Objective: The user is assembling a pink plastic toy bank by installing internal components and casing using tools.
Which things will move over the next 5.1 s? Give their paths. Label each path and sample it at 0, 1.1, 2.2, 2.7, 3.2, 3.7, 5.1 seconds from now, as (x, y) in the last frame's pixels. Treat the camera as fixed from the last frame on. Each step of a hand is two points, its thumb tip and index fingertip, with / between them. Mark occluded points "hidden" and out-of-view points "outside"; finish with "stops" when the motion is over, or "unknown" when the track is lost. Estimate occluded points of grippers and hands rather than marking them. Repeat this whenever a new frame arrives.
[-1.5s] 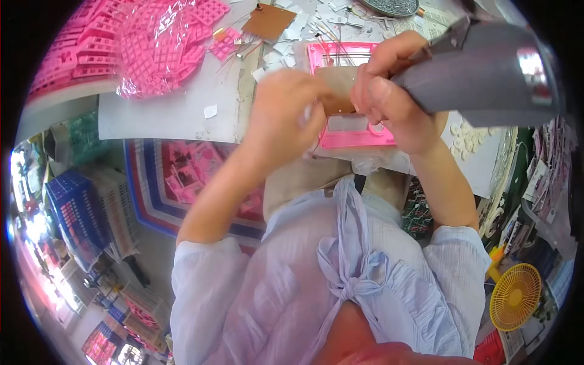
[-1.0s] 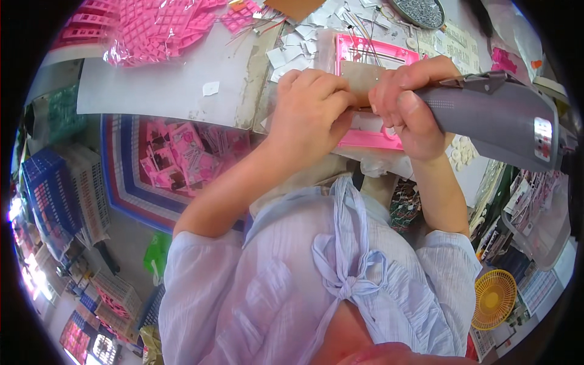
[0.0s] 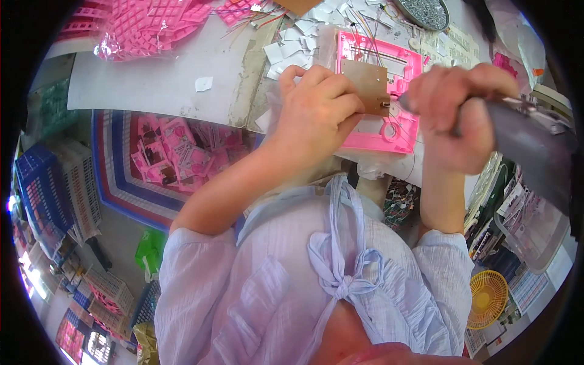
gray electric screwdriver: (520, 141) (514, 106) (489, 74) (485, 71) (506, 74) (509, 49) hidden
brown circuit board with wires: (367, 87) (379, 89) (359, 91) (359, 91) (376, 94) (379, 91) (462, 96)
left hand: (353, 114)/(357, 109) (367, 91)/(366, 88) (296, 69)/(301, 63) (329, 93)/(330, 78) (368, 83)/(369, 72) (389, 76)/(391, 54) (416, 115)/(415, 104)
right hand: (462, 103)/(457, 73) (471, 72)/(460, 49) (394, 43)/(394, 30) (380, 36)/(390, 40) unknown

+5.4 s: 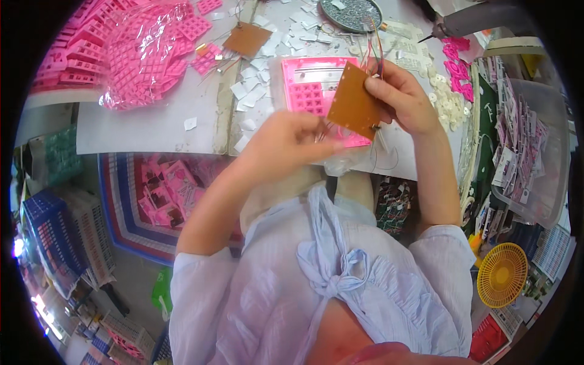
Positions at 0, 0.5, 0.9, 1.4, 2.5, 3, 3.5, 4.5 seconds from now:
gray electric screwdriver: (484, 18) (484, 18) (484, 18) hidden outside outside (477, 26) (473, 79)
brown circuit board with wires: (356, 101) (322, 103) (320, 97) (315, 100) stops
left hand: (334, 143)/(327, 145) (309, 160)/(303, 167) (272, 145)/(267, 147) (295, 130)/(295, 111) (311, 88)/(311, 81) outside (355, 19)/(354, 12) (355, 111)/(355, 107)
right hand: (367, 75)/(357, 75) (326, 89)/(327, 88) (318, 85)/(321, 80) (315, 88)/(323, 75) outside outside (445, 15)/(443, 7) (469, 97)/(456, 60)

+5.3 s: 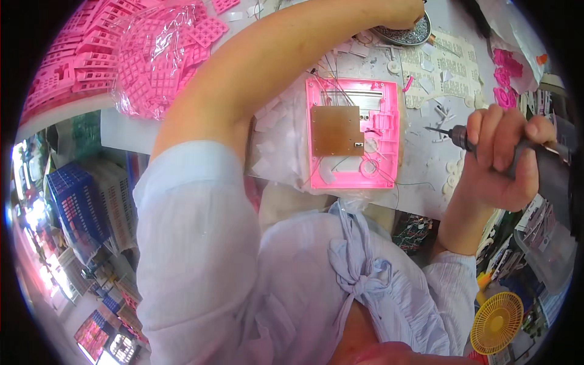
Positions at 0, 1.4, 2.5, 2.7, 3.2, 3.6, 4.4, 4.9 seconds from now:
gray electric screwdriver: (534, 164) (494, 118) (502, 190) (501, 192) (466, 198) (499, 196) (460, 103) (472, 47)
left hand: (405, 19)/(404, 18) (358, 34)/(354, 32) (336, 167)/(328, 162) (336, 170)/(326, 166) (308, 153)/(293, 162) (328, 162)/(325, 158) (302, 158)/(297, 152) (295, 160)/(291, 146)
right hand: (531, 165)/(540, 124) (398, 111)/(400, 86) (395, 215)/(384, 166) (387, 207)/(381, 167) (323, 179)/(345, 159) (357, 220)/(353, 173) (295, 126)/(314, 105) (350, 173)/(333, 164)

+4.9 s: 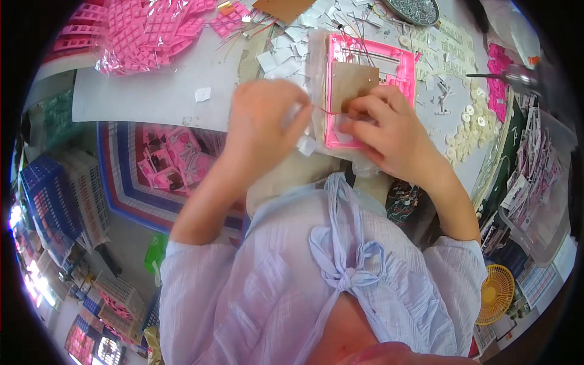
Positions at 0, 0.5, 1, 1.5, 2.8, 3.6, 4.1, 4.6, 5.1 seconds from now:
left hand: (307, 118)/(305, 102) (306, 117)/(322, 109) (344, 125)/(349, 117) (350, 120)/(354, 113) (349, 115)/(353, 109) (345, 111)/(349, 98) (343, 119)/(350, 112) (299, 97)/(285, 77) (312, 97)/(307, 98)
right hand: (362, 135)/(349, 122) (352, 131)/(341, 119) (371, 118)/(371, 109) (368, 113)/(367, 107) (370, 119)/(371, 105) (360, 136)/(359, 122) (357, 138)/(350, 124) (362, 146)/(353, 128) (351, 152)/(341, 122)

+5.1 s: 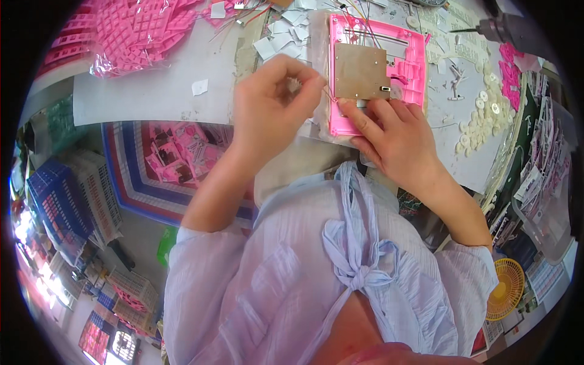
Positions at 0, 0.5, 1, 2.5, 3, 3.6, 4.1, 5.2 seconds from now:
left hand: (317, 81)/(311, 83) (368, 111)/(357, 104) (397, 115)/(402, 96) (374, 149)/(398, 137) (362, 34)/(351, 23) (341, 8)/(330, 0) (347, 11)/(344, 2) (377, 43)/(375, 36)
right hand: (362, 139)/(349, 108) (397, 130)/(389, 113) (419, 118)/(421, 107) (420, 88)/(414, 76) (373, 39)/(384, 40) (399, 63)/(377, 49) (388, 42)/(384, 29) (392, 74)/(397, 67)

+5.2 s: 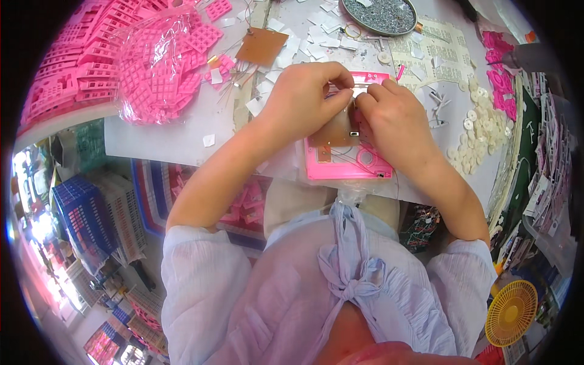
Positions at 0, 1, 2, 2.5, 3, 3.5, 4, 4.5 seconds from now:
left hand: (346, 91)/(345, 84) (350, 110)/(350, 103) (349, 93)/(354, 86) (347, 105)/(356, 99) (347, 105)/(357, 97) (347, 103)/(357, 95) (309, 66)/(306, 47) (329, 72)/(325, 65)
right hand: (366, 116)/(369, 109) (367, 134)/(373, 131) (373, 119)/(372, 110) (373, 116)/(371, 106) (378, 124)/(370, 113) (383, 123)/(369, 109) (374, 123)/(367, 106) (333, 70)/(335, 62)

